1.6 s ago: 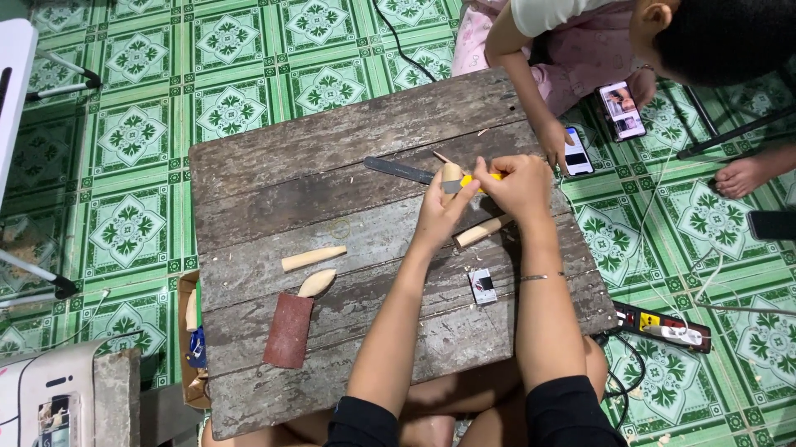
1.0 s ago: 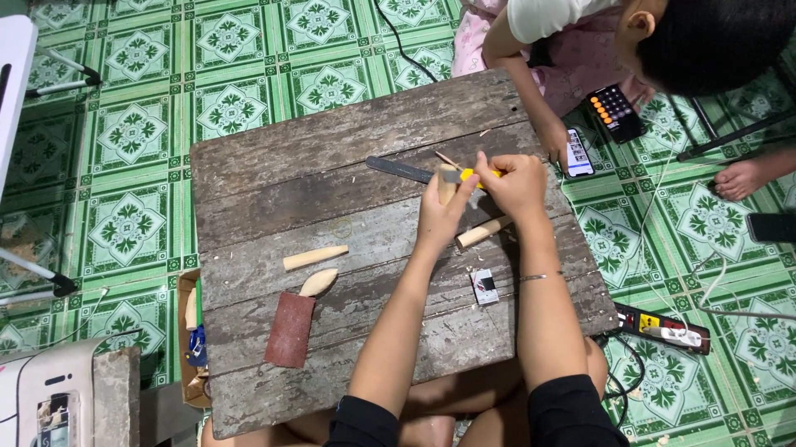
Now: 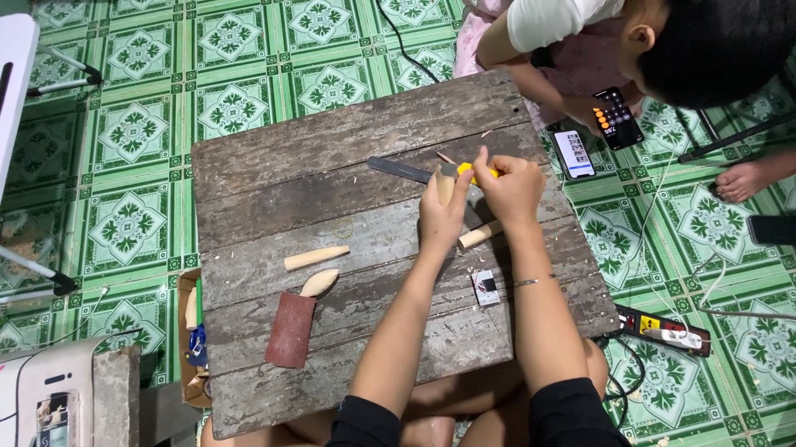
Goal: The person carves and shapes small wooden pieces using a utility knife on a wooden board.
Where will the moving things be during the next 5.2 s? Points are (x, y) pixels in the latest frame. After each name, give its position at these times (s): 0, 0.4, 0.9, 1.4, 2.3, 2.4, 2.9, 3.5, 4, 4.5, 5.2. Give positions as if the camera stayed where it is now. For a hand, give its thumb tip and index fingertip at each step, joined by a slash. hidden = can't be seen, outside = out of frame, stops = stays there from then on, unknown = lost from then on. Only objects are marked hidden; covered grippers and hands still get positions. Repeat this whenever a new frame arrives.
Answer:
left hand: (469, 175)/(460, 178) (477, 179)/(465, 172) (479, 181)/(454, 176) (482, 183)/(465, 174) (482, 181)/(462, 172) (482, 179)/(461, 171) (488, 182)/(468, 173) (485, 184)/(464, 174) (479, 179)/(460, 171) (481, 179)/(466, 180) (488, 189)/(469, 176)

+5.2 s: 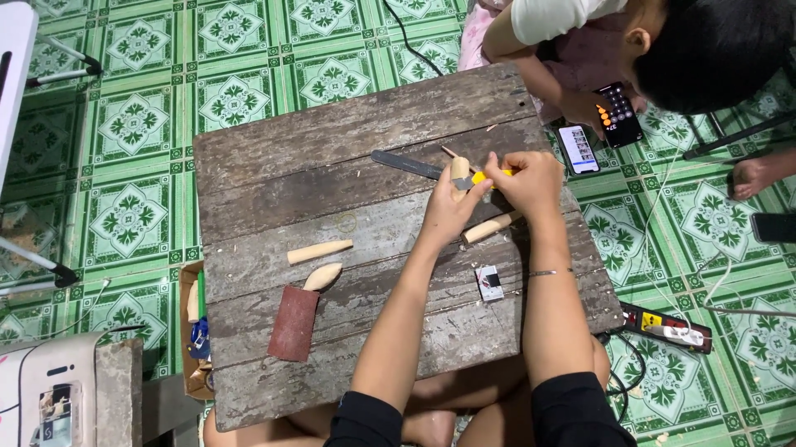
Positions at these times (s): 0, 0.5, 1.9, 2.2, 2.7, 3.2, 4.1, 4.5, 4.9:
yellow utility knife: (480, 178) (482, 162) (481, 173) (480, 177) (488, 166) (481, 176) (476, 168) (480, 165) (482, 164)
left hand: (495, 183)/(476, 170) (485, 170)/(472, 183) (498, 177)/(475, 164) (496, 180)/(474, 176) (504, 183)/(478, 177) (500, 179)/(477, 168) (491, 173)/(458, 157) (490, 175)/(475, 167) (489, 175)/(476, 170)

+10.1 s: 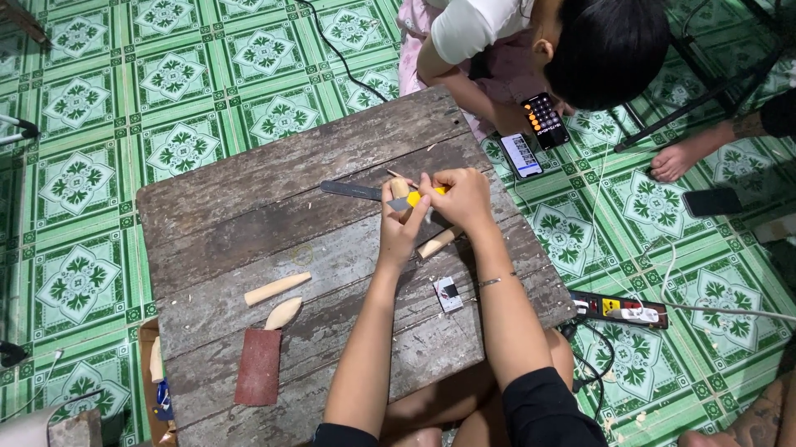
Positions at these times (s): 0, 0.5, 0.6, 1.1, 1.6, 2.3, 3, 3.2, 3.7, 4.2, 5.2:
left hand: (431, 200)/(413, 186) (426, 200)/(418, 196) (427, 200)/(418, 196) (431, 203)/(418, 192) (428, 202)/(409, 188) (421, 205)/(397, 184) (416, 208)/(396, 185) (418, 200)/(399, 184) (415, 201)/(400, 189) (376, 192)/(395, 192) (429, 205)/(411, 188)
right hand: (421, 181)/(443, 199) (428, 175)/(447, 200) (429, 176)/(448, 200) (430, 179)/(452, 200) (430, 178)/(446, 201) (430, 173)/(441, 183) (425, 172)/(442, 193) (419, 175)/(435, 203) (414, 180)/(433, 207) (417, 179)/(436, 205) (427, 179)/(440, 205)

